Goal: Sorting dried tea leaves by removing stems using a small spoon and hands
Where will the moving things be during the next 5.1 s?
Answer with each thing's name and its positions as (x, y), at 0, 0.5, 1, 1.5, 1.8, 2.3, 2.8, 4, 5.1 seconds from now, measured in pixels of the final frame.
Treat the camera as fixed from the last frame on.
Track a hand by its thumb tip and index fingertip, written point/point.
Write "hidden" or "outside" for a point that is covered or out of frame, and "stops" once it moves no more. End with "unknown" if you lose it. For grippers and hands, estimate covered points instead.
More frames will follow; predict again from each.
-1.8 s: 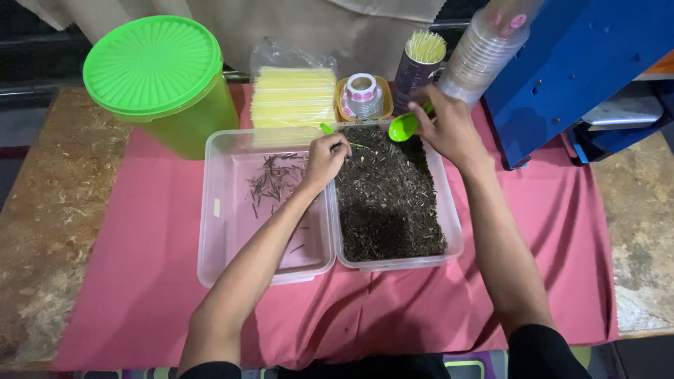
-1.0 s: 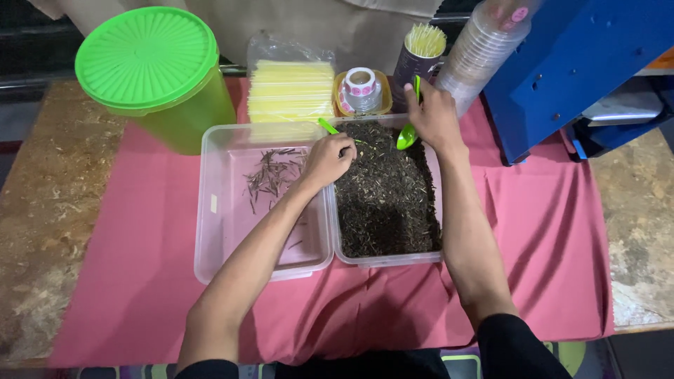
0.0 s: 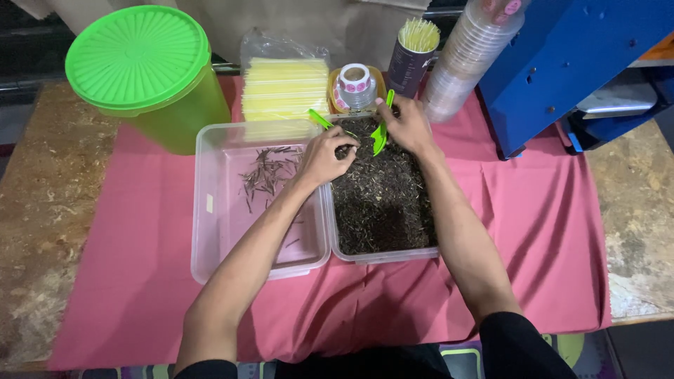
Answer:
small green plastic spoon: (381, 132) (412, 137) (391, 144) (389, 131) (392, 118) (390, 145) (383, 139) (384, 110) (395, 115)
right hand: (376, 103)/(382, 118) (398, 102)/(408, 108) (372, 114)/(383, 122) (377, 102)/(385, 108) (383, 101)/(382, 93) (374, 113)/(385, 122) (375, 113)/(383, 124) (384, 90)/(385, 91) (394, 89)/(395, 90)

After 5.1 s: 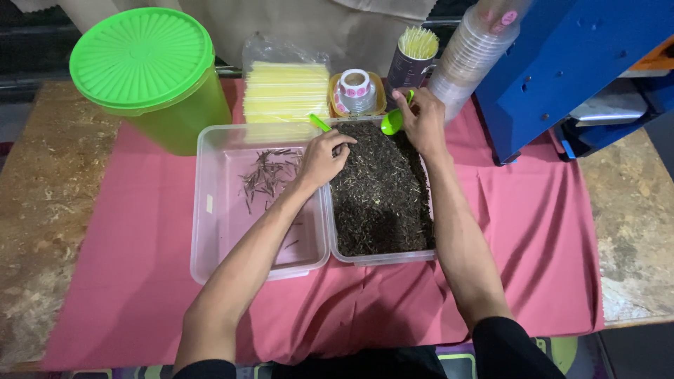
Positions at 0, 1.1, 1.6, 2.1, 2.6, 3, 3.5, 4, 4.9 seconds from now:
small green plastic spoon: (395, 119) (385, 122) (381, 123) (384, 123) (380, 121) (385, 121) (382, 134) (378, 128) (378, 125)
right hand: (394, 94)/(396, 95) (385, 96)/(385, 95) (377, 102)/(379, 103) (385, 100)/(381, 109) (393, 98)/(383, 105) (385, 101)/(382, 100) (380, 100)/(381, 106) (379, 100)/(380, 103) (385, 99)/(379, 101)

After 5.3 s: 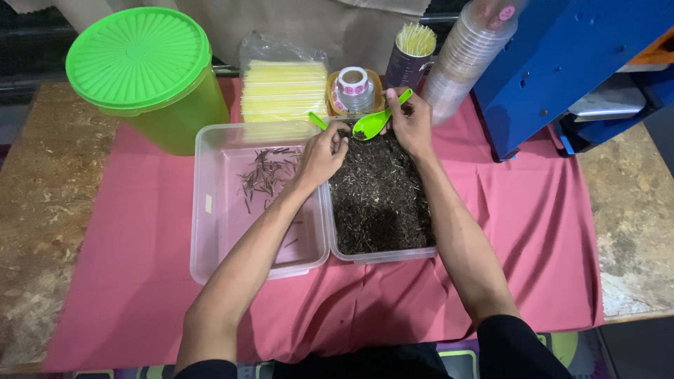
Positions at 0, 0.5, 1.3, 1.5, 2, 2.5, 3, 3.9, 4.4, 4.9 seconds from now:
small green plastic spoon: (378, 120) (380, 119) (380, 120) (380, 120) (379, 120) (378, 122) (377, 121) (414, 126) (392, 133) (391, 121)
right hand: (389, 92)/(380, 94) (391, 91)/(382, 93) (391, 91)/(382, 93) (391, 92)/(382, 93) (391, 93)/(382, 94) (386, 95)/(378, 96) (382, 96)/(379, 98) (405, 93)/(415, 102) (380, 106)/(379, 113) (392, 91)/(387, 92)

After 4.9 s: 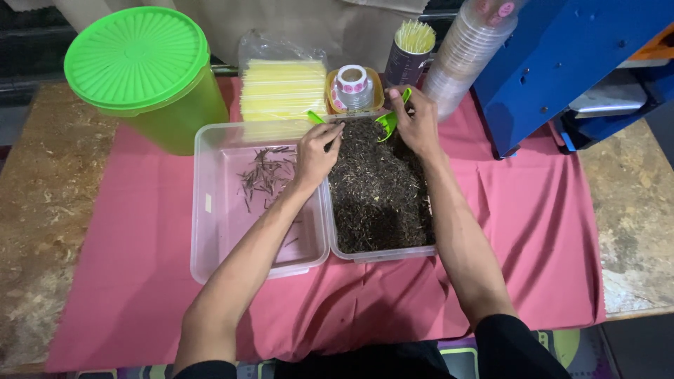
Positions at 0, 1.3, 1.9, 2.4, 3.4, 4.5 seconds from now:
small green plastic spoon: (390, 120) (398, 125) (385, 120) (374, 114) (382, 125) (381, 124)
right hand: (391, 90)/(386, 91) (391, 99)/(393, 99) (379, 96)/(378, 98) (372, 105)/(367, 100) (377, 99)/(375, 100) (378, 95)/(377, 90)

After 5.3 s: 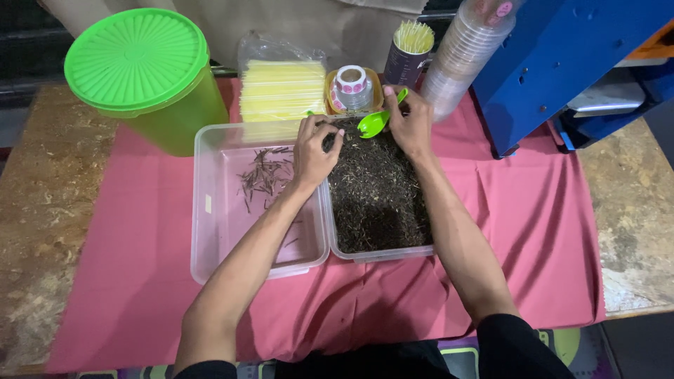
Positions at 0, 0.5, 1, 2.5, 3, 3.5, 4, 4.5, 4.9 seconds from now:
small green plastic spoon: (379, 119) (376, 120) (374, 121) (373, 124) (376, 122) (364, 121) (357, 122) (356, 139) (380, 133)
left hand: (340, 132)/(335, 135) (348, 136)/(343, 137) (354, 140)/(349, 140) (351, 145)/(353, 141) (343, 138)/(347, 136) (341, 135)/(344, 127) (301, 161)/(304, 156) (297, 171)/(296, 167) (341, 153)/(342, 148)
right hand: (386, 87)/(383, 85) (388, 89)/(382, 89) (385, 90)/(380, 90) (378, 93)/(375, 97) (382, 92)/(382, 97) (362, 112)/(358, 107) (357, 114)/(355, 111) (350, 116)/(352, 113) (378, 110)/(382, 110)

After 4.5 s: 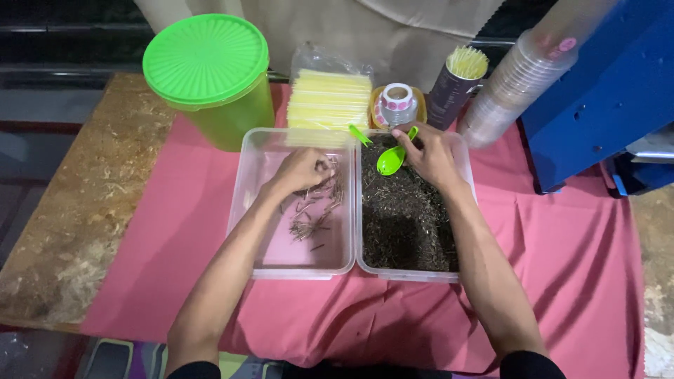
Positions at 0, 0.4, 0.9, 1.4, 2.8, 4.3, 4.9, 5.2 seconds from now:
small green plastic spoon: (395, 156) (419, 153) (444, 135) (437, 149) (421, 145) (425, 146) (445, 177) (429, 174)
left hand: (332, 179)/(331, 174) (376, 167)/(378, 162) (398, 160)/(404, 153) (394, 161)/(400, 156) (398, 163)/(406, 154) (402, 166)/(409, 161) (393, 156)/(399, 153) (392, 154)/(398, 151)
right hand: (393, 133)/(395, 130) (421, 129)/(425, 131) (442, 114)/(447, 115) (433, 126)/(435, 130) (420, 126)/(423, 132) (419, 119)/(421, 125) (418, 148)/(426, 151) (411, 134)/(426, 146)

